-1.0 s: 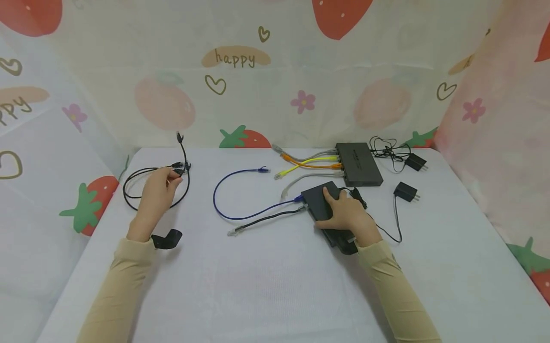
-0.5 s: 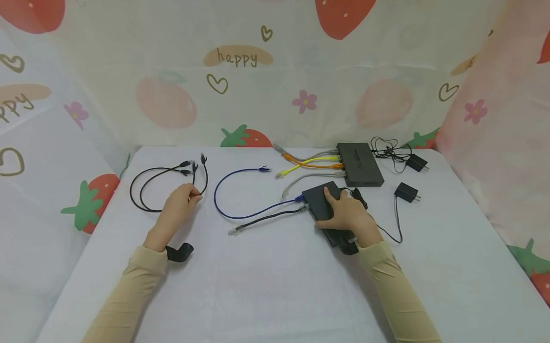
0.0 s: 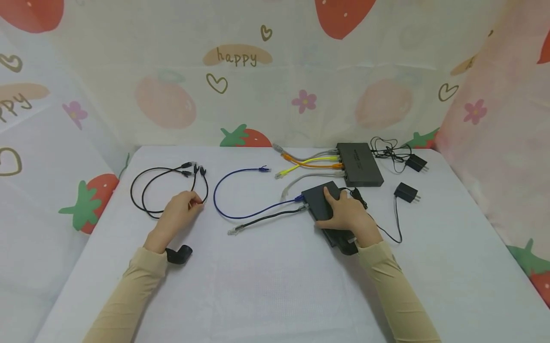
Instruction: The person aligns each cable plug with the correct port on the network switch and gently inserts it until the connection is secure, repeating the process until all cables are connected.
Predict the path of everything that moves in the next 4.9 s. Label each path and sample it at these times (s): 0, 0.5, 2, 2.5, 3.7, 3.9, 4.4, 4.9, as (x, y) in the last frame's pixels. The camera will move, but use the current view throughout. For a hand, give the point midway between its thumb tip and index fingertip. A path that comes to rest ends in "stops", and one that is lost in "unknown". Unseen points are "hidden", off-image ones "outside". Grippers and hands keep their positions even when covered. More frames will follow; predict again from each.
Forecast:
black ethernet cable: (174, 193) (175, 194) (176, 190) (174, 190) (175, 204) (179, 206) (185, 210) (185, 210)
left hand: (204, 202) (202, 197) (175, 169) (179, 175) (187, 184) (195, 185) (207, 194) (209, 199)

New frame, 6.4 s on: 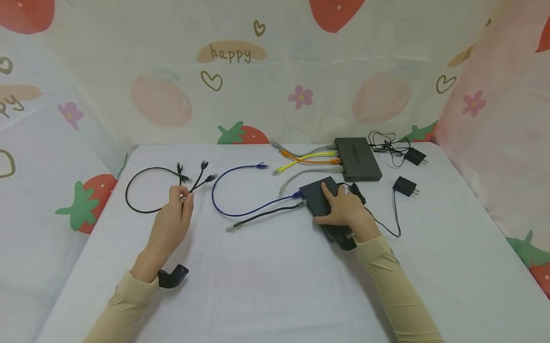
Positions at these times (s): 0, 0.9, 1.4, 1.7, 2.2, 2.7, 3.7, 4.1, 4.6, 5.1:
black ethernet cable: (185, 198) (226, 215) (238, 224) (239, 225) (239, 227) (239, 225) (245, 213) (252, 212) (257, 211) (258, 211)
left hand: (193, 194) (240, 229) (245, 243) (240, 250) (244, 254) (269, 235) (280, 218) (283, 219) (291, 224) (298, 220)

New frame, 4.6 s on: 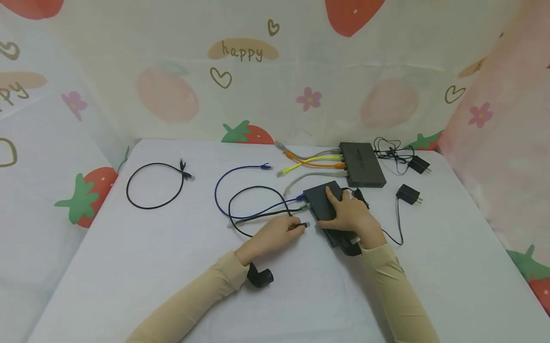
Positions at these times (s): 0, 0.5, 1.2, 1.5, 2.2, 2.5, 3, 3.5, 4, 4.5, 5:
left hand: (295, 227) (301, 223) (305, 219) (305, 219) (307, 219) (308, 219) (307, 218) (307, 218) (306, 219) (309, 217) (312, 216)

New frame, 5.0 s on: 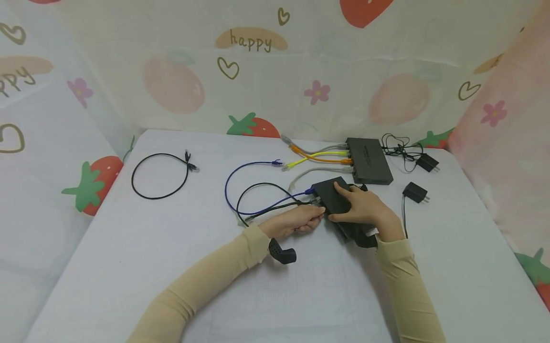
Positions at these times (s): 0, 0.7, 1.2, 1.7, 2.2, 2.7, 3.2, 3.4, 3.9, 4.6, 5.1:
left hand: (317, 212) (320, 213) (315, 219) (302, 218) (271, 198) (217, 175) (192, 173) (190, 170) (191, 166) (190, 160) (188, 158)

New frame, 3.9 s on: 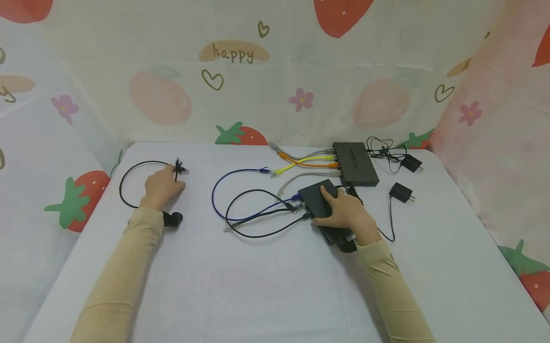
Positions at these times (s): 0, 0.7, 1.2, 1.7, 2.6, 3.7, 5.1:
black ethernet cable: (149, 184) (147, 184) (143, 177) (153, 181) (188, 186) (243, 203) (267, 226)
left hand: (180, 176) (178, 170) (176, 168) (183, 168) (220, 179) (270, 197) (312, 233)

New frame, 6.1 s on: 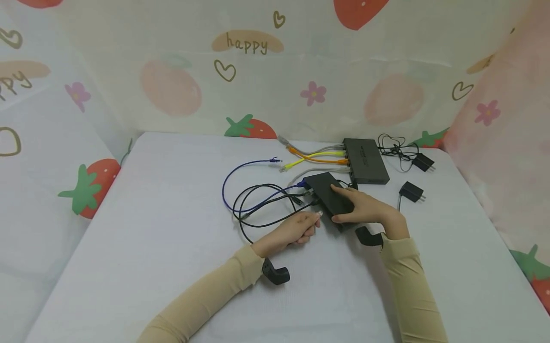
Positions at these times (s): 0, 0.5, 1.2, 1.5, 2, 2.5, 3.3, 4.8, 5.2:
left hand: (314, 219) (316, 215) (317, 214) (317, 214) (319, 213) (321, 212) (319, 214) (316, 221) (299, 230)

